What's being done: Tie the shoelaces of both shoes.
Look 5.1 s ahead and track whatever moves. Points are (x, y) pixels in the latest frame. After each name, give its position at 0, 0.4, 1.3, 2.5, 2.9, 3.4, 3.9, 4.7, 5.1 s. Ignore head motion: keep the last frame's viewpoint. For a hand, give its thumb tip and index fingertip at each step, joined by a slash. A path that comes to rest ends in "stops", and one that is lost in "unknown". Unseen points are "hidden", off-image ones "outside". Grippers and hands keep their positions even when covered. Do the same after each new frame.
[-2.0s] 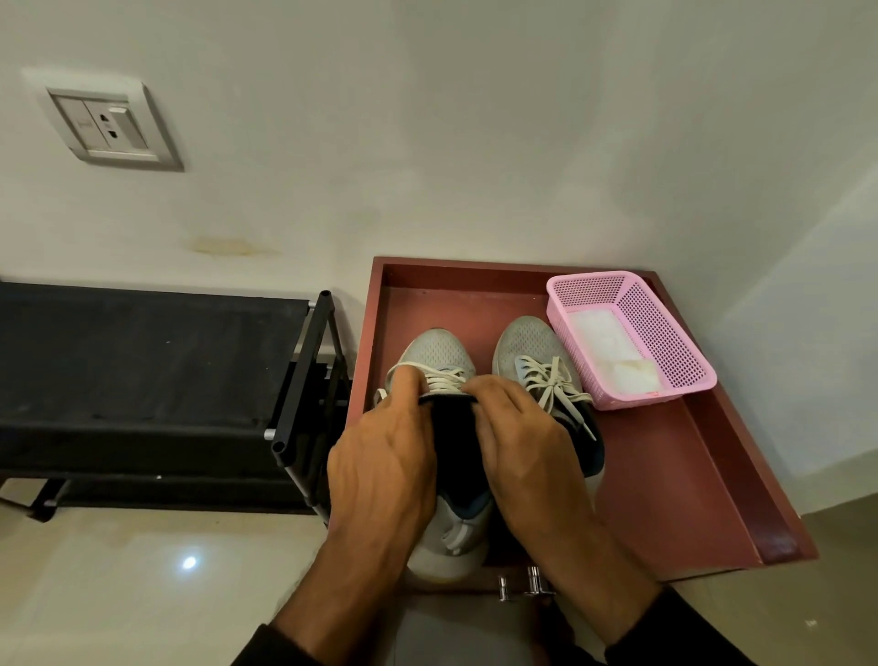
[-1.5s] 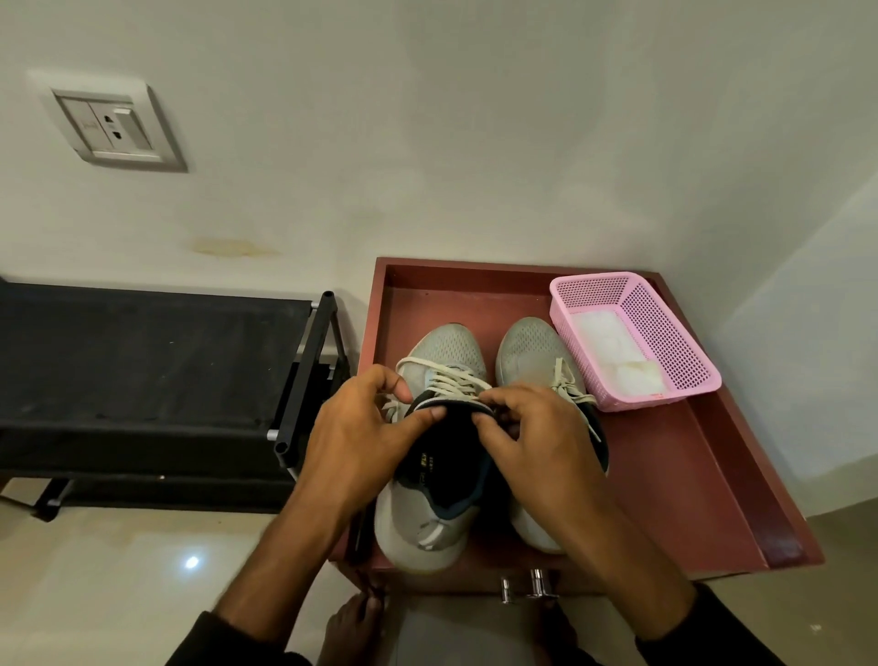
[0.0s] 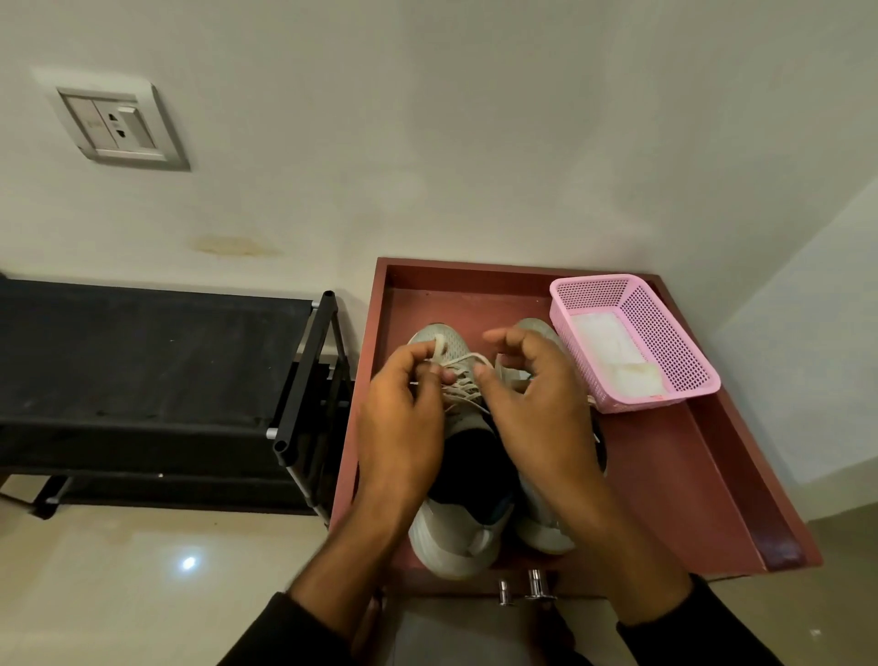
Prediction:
grey sneaker with white laces: (453, 433) (457, 436) (454, 469) (449, 450) (458, 447) (459, 447) (457, 446) stops
left hand: (436, 361)/(448, 344) (425, 359)/(434, 341) (489, 390)/(508, 364) (476, 372)/(480, 365) (472, 376)/(480, 368) (464, 365)/(471, 356) (460, 375)/(455, 365) (430, 423)/(429, 427) (456, 378)/(455, 393)
right hand: (473, 362)/(484, 333) (509, 343)/(508, 326) (469, 355)/(465, 287) (471, 395)/(488, 374) (469, 388)/(475, 381) (550, 305)/(532, 316) (493, 359)/(487, 377) (511, 367)/(499, 374) (498, 367)/(489, 372)

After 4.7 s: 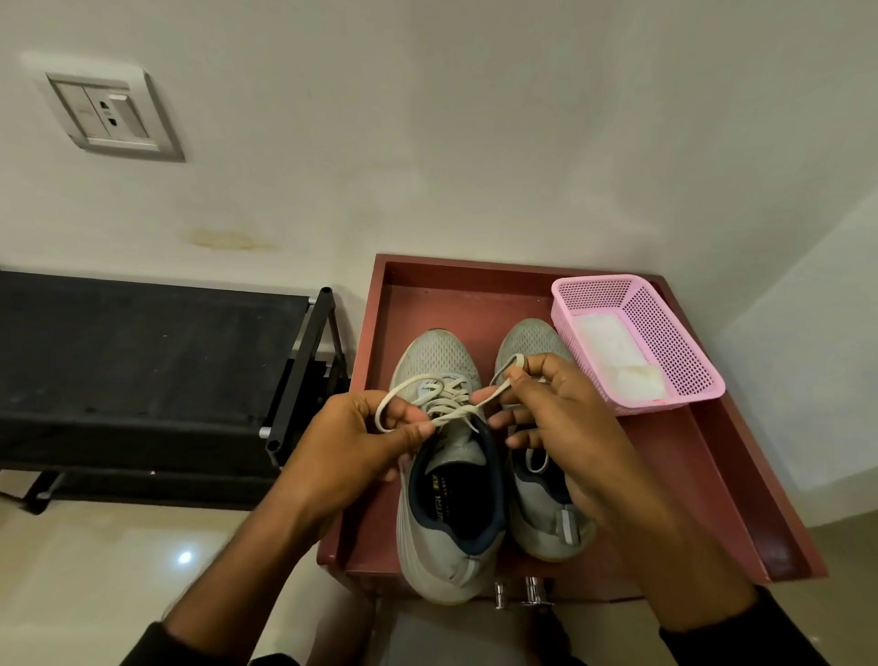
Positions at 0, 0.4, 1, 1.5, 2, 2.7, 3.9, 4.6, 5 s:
left hand: (427, 426)/(426, 430) (454, 379)/(454, 395) (464, 377)/(470, 385) (462, 394)/(471, 390) (461, 402)/(465, 380) (463, 387)/(461, 380) (442, 419)/(446, 428) (467, 379)/(490, 392) (462, 372)/(477, 399)
right hand: (511, 369)/(499, 376) (498, 368)/(489, 374) (477, 385)/(466, 389) (476, 386)/(464, 380) (460, 404)/(460, 401) (470, 379)/(461, 366) (505, 363)/(498, 357) (470, 364)/(461, 346) (477, 378)/(467, 380)

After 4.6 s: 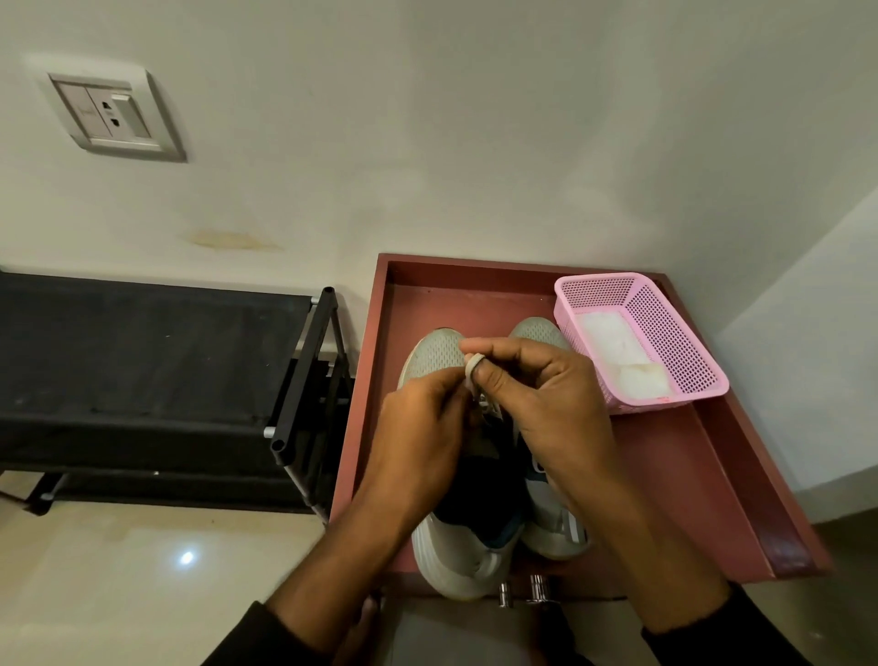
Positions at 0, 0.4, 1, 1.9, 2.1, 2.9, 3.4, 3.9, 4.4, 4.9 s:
grey sneaker with white laces: (464, 450) (462, 447) (463, 446) (465, 447) (465, 446) (461, 448) (458, 445) (463, 415) (474, 421) (467, 414)
grey sneaker with white laces: (542, 439) (542, 439) (542, 439) (542, 439) (542, 439) (542, 439) (542, 439) (552, 430) (573, 445) (589, 452)
left hand: (473, 378)/(496, 391) (468, 371)/(483, 398) (470, 395)/(481, 381) (459, 392)/(463, 381) (459, 391)/(462, 383) (455, 408)/(442, 388) (474, 474)/(436, 379) (435, 426)/(451, 353) (506, 442)/(474, 399) (498, 507)/(489, 464)
right hand: (476, 363)/(467, 345) (483, 377)/(473, 378) (481, 387)/(475, 378) (468, 400)/(463, 397) (476, 390)/(456, 379) (514, 388)/(507, 379) (570, 400)/(568, 359) (584, 452)/(566, 379) (553, 456)/(558, 402) (538, 506)/(507, 431)

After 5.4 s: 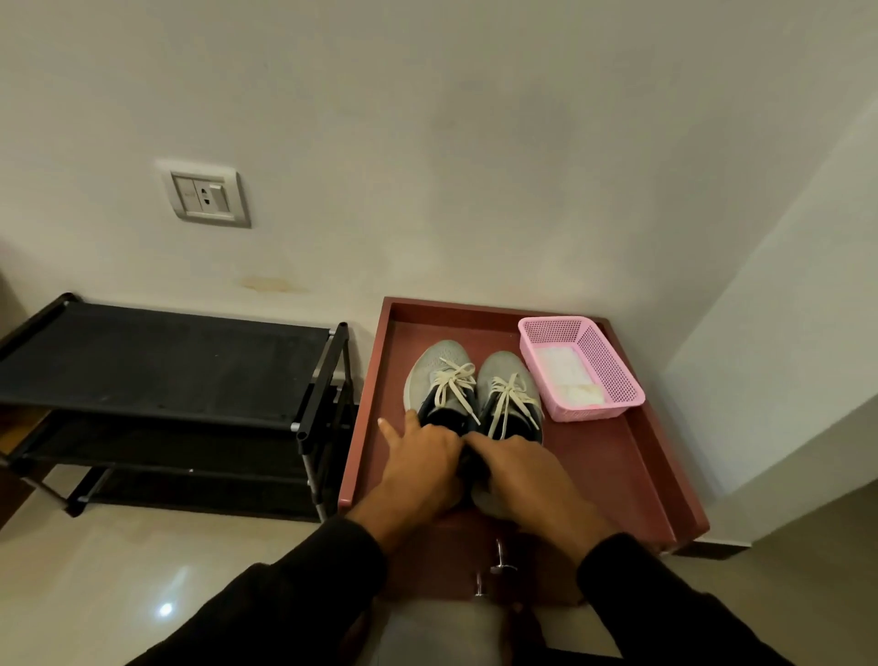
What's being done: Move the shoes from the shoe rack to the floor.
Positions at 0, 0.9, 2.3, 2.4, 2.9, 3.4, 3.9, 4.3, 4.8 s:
grey sneaker with white laces: (444, 409) (275, 467) outside outside outside outside outside outside (82, 472)
grey sneaker with white laces: (509, 419) (385, 528) (88, 320) (50, 281) outside outside (13, 459) (58, 525) (126, 459)
left hand: (457, 468)/(455, 452) (327, 539)/(320, 521) (2, 451)/(15, 462) outside outside outside outside outside (44, 531)/(72, 532)
right hand: (473, 476)/(456, 439) (354, 561)/(306, 514) (37, 436)/outside outside outside outside outside outside (74, 579)/(77, 540)

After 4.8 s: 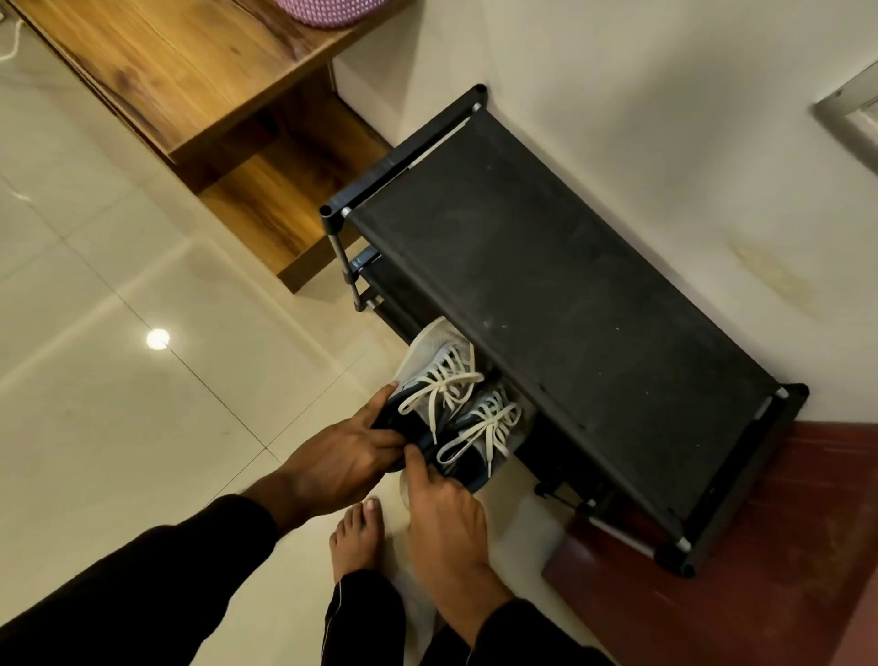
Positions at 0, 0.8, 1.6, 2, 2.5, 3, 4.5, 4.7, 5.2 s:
grey sneaker with white laces: (429, 389) (455, 360) (456, 368) (464, 372) (475, 381) (487, 392) (500, 399) stops
grey sneaker with white laces: (486, 431) (498, 402) (504, 396) (507, 397) (520, 407) (533, 421) (539, 434) stops
left hand: (392, 448)/(408, 457) (446, 399)/(450, 409) (465, 395)/(475, 393) (468, 399)/(482, 390) (478, 411)/(494, 397) (487, 416)/(499, 403) (491, 413)/(501, 405) (495, 416)/(504, 408) (496, 412)/(508, 401)
right hand: (406, 529)/(411, 472) (465, 434)/(459, 378) (478, 422)/(479, 363) (482, 420)/(480, 373) (496, 424)/(492, 379) (514, 437)/(511, 394) (530, 444)/(530, 397) (528, 445)/(530, 398) (524, 454)/(528, 401)

